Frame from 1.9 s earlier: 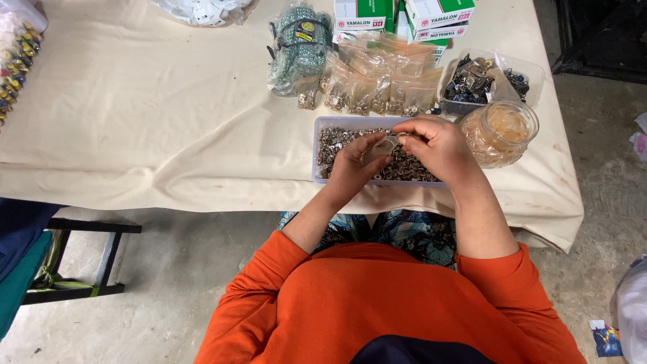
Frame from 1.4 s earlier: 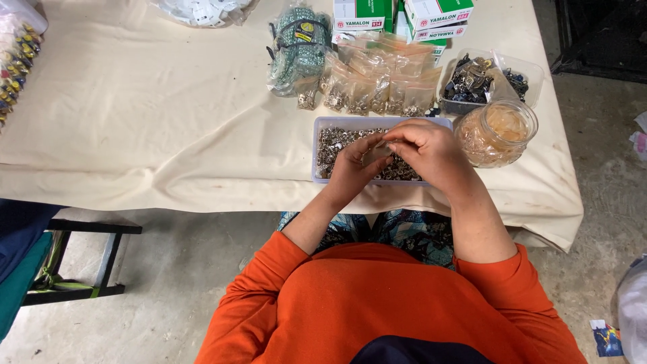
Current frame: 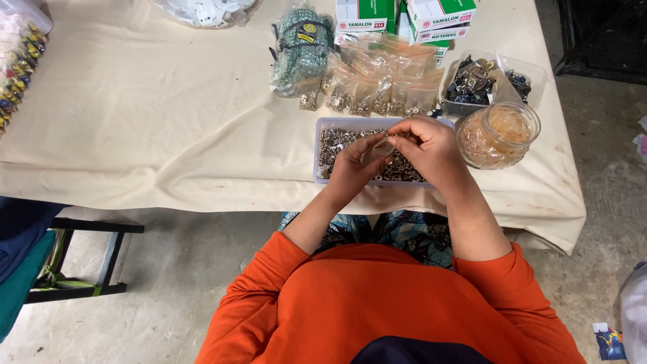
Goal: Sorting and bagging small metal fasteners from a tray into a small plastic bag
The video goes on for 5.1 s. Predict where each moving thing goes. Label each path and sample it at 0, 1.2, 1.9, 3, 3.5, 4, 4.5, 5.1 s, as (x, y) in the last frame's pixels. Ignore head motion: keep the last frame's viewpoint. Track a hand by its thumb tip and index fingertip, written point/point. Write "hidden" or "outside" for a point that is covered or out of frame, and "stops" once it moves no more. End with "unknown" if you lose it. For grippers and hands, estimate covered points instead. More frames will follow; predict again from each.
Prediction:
small metal fastener: hidden hidden hidden hidden hidden hidden (406, 141) (392, 142)
right hand: (391, 139)/(388, 133) (407, 136)/(398, 132) (399, 139)/(390, 138) (409, 142)/(403, 136) (398, 141)/(393, 138) (398, 172)/(394, 162) (408, 144)/(404, 136) (394, 141)/(391, 136)

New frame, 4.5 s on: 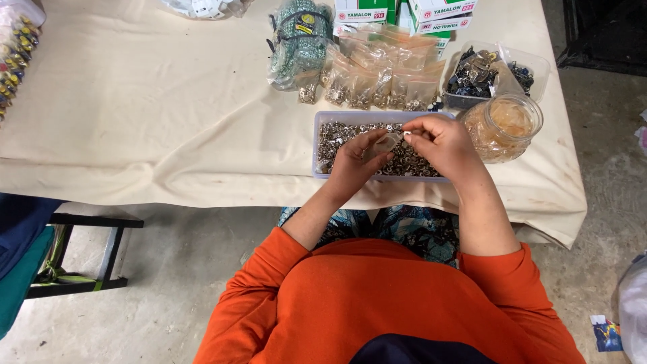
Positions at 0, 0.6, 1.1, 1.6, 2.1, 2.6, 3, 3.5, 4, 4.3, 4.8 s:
small metal fastener: (406, 134) (392, 136) hidden hidden hidden hidden hidden hidden hidden hidden hidden
small metal fastener: hidden hidden hidden hidden hidden (411, 132) (395, 140) hidden hidden hidden hidden
right hand: (409, 138)/(405, 129) (394, 135)/(391, 130) (410, 170)/(409, 166) (413, 137)/(408, 130) (399, 163)/(389, 146) (413, 136)/(408, 128) (400, 141)/(392, 131) (400, 146)/(393, 136) (397, 140)/(394, 134) (405, 135)/(402, 129) (405, 147)/(400, 145)

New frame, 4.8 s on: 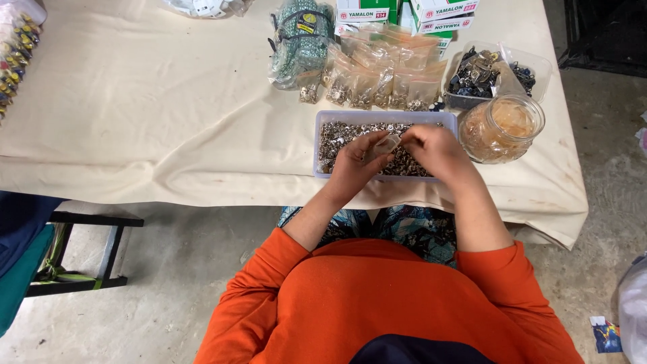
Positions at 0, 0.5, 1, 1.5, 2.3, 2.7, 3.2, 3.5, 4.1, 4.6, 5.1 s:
small clear zip bag: (383, 147) (385, 147) (388, 155) (402, 145) (341, 94) (309, 87) (310, 86) (315, 83) (318, 89) stops
small clear zip bag: hidden hidden hidden hidden hidden hidden hidden hidden (527, 100) (420, 167) (410, 168)
left hand: (393, 158)/(387, 131) (395, 157)/(388, 132) (404, 166)/(405, 139) (403, 171)/(408, 156) (348, 105)/(350, 101) (314, 99)/(311, 101) (308, 97)/(299, 92) (308, 99)/(294, 79) (375, 133)/(375, 108) (413, 158)/(415, 155) (401, 157)/(408, 152)
right hand: (406, 147)/(402, 145) (408, 137)/(401, 132) (403, 157)/(402, 152) (406, 150)/(412, 125) (425, 155)/(420, 137) (425, 175)/(420, 161) (513, 134)/(514, 126) (528, 121)/(508, 100) (549, 106)/(552, 104) (437, 173)/(438, 170) (416, 177)/(416, 172)

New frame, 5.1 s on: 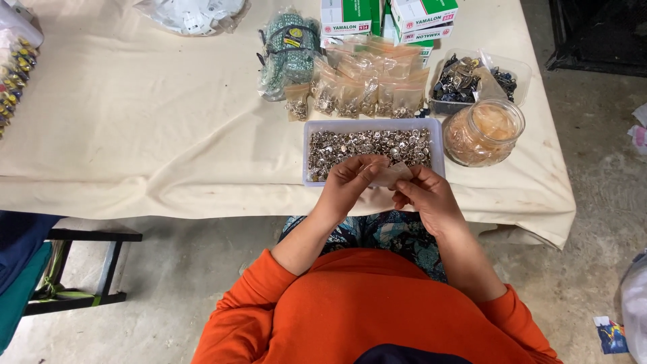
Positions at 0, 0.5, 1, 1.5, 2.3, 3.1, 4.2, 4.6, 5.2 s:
small clear zip bag: (391, 175) (388, 174) (400, 159) (376, 169) (376, 189) (342, 150) (370, 146) (371, 147) (359, 142)
left hand: (380, 165)/(387, 160) (366, 160)/(371, 155) (370, 167)/(365, 147) (373, 178)/(383, 140) (384, 204)/(388, 175) (351, 160)/(345, 128) (383, 157)/(376, 127) (381, 158)/(375, 128) (369, 152)/(363, 124)
right hand: (399, 184)/(399, 178) (398, 188)/(404, 187) (421, 172)/(424, 175) (391, 193)/(391, 193) (385, 201)/(379, 191) (382, 160)/(378, 159) (384, 132)/(381, 126) (385, 137)/(380, 129) (378, 169)/(377, 161)

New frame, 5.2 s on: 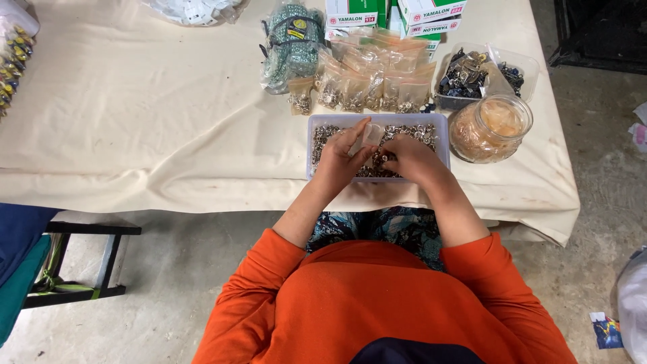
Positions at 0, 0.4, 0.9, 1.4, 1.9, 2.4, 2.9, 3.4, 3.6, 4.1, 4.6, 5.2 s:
small clear zip bag: (367, 138) (379, 143) (380, 145) (381, 146) (375, 138) (380, 143) (384, 147) (383, 149) (381, 144) (360, 126) (358, 129) (352, 125)
left hand: (377, 147)/(371, 119) (384, 156)/(381, 125) (386, 156)/(382, 127) (392, 157)/(387, 126) (383, 153)/(379, 122) (382, 156)/(379, 128) (389, 159)/(387, 128) (390, 158)/(387, 129) (386, 157)/(380, 128) (366, 137)/(358, 104) (363, 139)/(355, 109) (361, 135)/(351, 102)
right hand: (385, 165)/(384, 156) (403, 140)/(401, 135) (395, 135)/(393, 131) (397, 136)/(392, 127) (404, 146)/(398, 134) (412, 137)/(405, 130) (399, 139)/(396, 131) (395, 135)/(389, 130) (402, 130)/(398, 126) (345, 165)/(356, 155) (379, 154)/(377, 152) (329, 173)/(334, 162)

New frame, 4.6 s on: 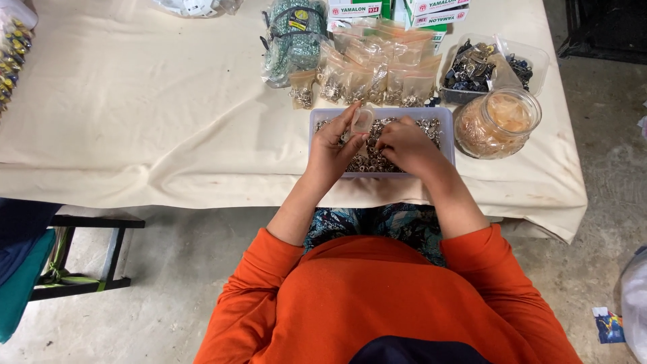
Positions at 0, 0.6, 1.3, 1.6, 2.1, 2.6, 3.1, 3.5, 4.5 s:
small clear zip bag: (360, 125) (355, 121) (359, 120) (374, 133) (380, 136) (383, 135) (383, 138) (382, 134) (387, 138)
left hand: (366, 135)/(358, 104) (363, 131)/(353, 98) (367, 131)/(359, 98) (382, 146)/(378, 115) (391, 147)/(388, 118) (393, 149)/(388, 118) (393, 149)/(388, 120) (385, 149)/(381, 119) (391, 152)/(387, 121)
right hand: (382, 150)/(380, 148) (331, 170)/(336, 159) (404, 131)/(402, 125) (411, 120)/(412, 113) (396, 124)/(397, 119) (402, 120)/(400, 116) (401, 125)/(395, 122) (412, 137)/(405, 123) (409, 135)/(401, 121)

